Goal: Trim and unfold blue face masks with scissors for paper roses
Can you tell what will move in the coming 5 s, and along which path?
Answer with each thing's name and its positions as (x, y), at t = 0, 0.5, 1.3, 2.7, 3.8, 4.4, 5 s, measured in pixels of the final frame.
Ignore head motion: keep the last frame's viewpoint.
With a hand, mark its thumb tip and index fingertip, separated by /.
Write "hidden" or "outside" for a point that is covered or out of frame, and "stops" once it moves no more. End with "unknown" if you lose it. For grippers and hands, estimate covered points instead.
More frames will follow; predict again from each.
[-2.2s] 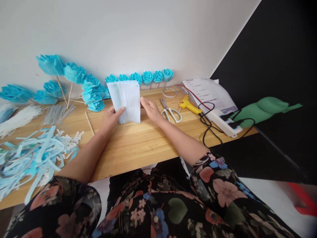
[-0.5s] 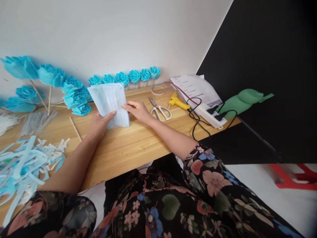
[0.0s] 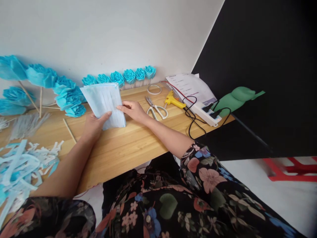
left hand: (113, 112)/(110, 108) (112, 111)/(109, 107) (111, 112)/(109, 108) (105, 108)/(107, 108) (108, 110)/(108, 108) (106, 109)/(106, 107) (109, 111)/(110, 112)
right hand: (116, 107)/(122, 112) (116, 109)/(115, 104) (117, 110)/(117, 109) (118, 110)/(124, 114) (117, 109)/(121, 112) (117, 109)/(126, 114) (116, 112)/(122, 117)

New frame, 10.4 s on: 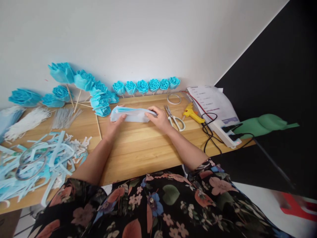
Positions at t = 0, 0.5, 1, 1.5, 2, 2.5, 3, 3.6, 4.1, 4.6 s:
stack of light blue face masks: (133, 115) (137, 115) (136, 111) (137, 114) (135, 115) (135, 114) (137, 124) (136, 111) (134, 108) (133, 111)
left hand: (126, 115)/(125, 111) (128, 117)/(124, 106) (125, 114)/(123, 112) (126, 115)/(124, 113) (127, 115)/(125, 115) (126, 115)/(124, 114) (133, 119)/(129, 120) (138, 123)/(136, 118) (131, 116)/(128, 109) (130, 116)/(130, 116)
right hand: (145, 114)/(146, 113) (148, 112)/(147, 111) (149, 110)/(148, 108) (149, 111)/(149, 110) (147, 113)/(147, 110) (146, 113)/(146, 109) (140, 120)/(137, 110) (145, 111)/(142, 108) (142, 116)/(139, 109) (140, 119)/(139, 113)

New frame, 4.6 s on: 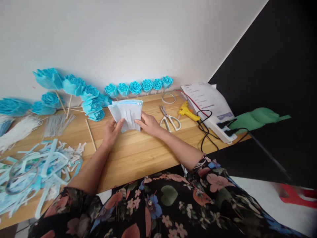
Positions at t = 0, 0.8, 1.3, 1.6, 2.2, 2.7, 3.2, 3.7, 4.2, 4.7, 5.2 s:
stack of light blue face masks: (127, 114) (125, 110) (127, 113) (126, 116) (133, 114) (129, 116) (129, 113) (129, 113) (130, 113) (130, 113) (127, 107)
left hand: (123, 119)/(125, 118) (131, 123)/(127, 119) (130, 122)/(128, 120) (134, 126)/(130, 117) (126, 121)/(123, 123) (113, 115)/(113, 113) (114, 114)/(112, 114) (117, 115)/(114, 116) (119, 117)/(117, 117) (119, 117)/(116, 115) (114, 114)/(112, 113)
right hand: (135, 121)/(133, 115) (135, 120)/(135, 116) (134, 119)/(137, 121) (134, 120)/(134, 121) (141, 113)/(142, 98) (143, 112)/(142, 110) (143, 112)/(142, 110) (144, 110)/(142, 108) (143, 111)/(143, 109) (142, 112)/(142, 111) (139, 114)/(140, 103)

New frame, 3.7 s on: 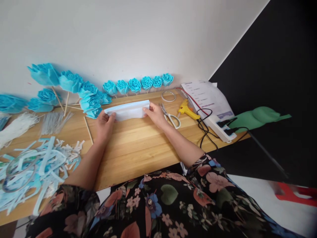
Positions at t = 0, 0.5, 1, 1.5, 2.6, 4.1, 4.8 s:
stack of light blue face masks: (128, 110) (129, 111) (129, 111) (126, 104) (127, 108) (127, 110) (119, 110)
left hand: (116, 113)/(113, 114) (118, 115)/(115, 114) (118, 114)/(115, 113) (113, 111)/(110, 111) (124, 117)/(119, 118) unknown
right hand: (143, 108)/(142, 106) (142, 109)/(142, 106) (142, 109)/(142, 108) (138, 112)/(139, 101) (135, 117)/(135, 115) (141, 109)/(142, 109) (137, 117)/(140, 91)

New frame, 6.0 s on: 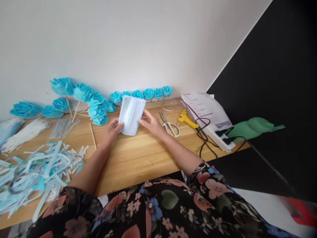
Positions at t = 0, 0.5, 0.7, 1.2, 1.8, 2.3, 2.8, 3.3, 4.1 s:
stack of light blue face masks: (131, 115) (135, 136) (137, 127) (131, 135) (128, 132) (130, 136) stops
pale blue face mask: hidden hidden hidden hidden hidden (128, 125) (122, 127) (119, 126) (116, 123)
white-handled scissors: (168, 124) (168, 124) (168, 124) (168, 124) (168, 124) (168, 124) (168, 124) (167, 125) (156, 126)
left hand: (125, 123)/(124, 121) (132, 130)/(133, 127) (126, 121)/(125, 112) (126, 127)/(124, 121) (124, 125)/(119, 114) (119, 123)/(110, 111) (128, 129)/(125, 126) (119, 124)/(118, 117) (117, 123)/(119, 120)
right hand: (141, 120)/(140, 112) (138, 129)/(134, 126) (140, 121)/(140, 123) (133, 129)/(137, 128) (137, 127)/(135, 127) (137, 125)/(139, 127) (141, 120)/(138, 120) (164, 131)/(166, 123) (159, 130)/(158, 120)

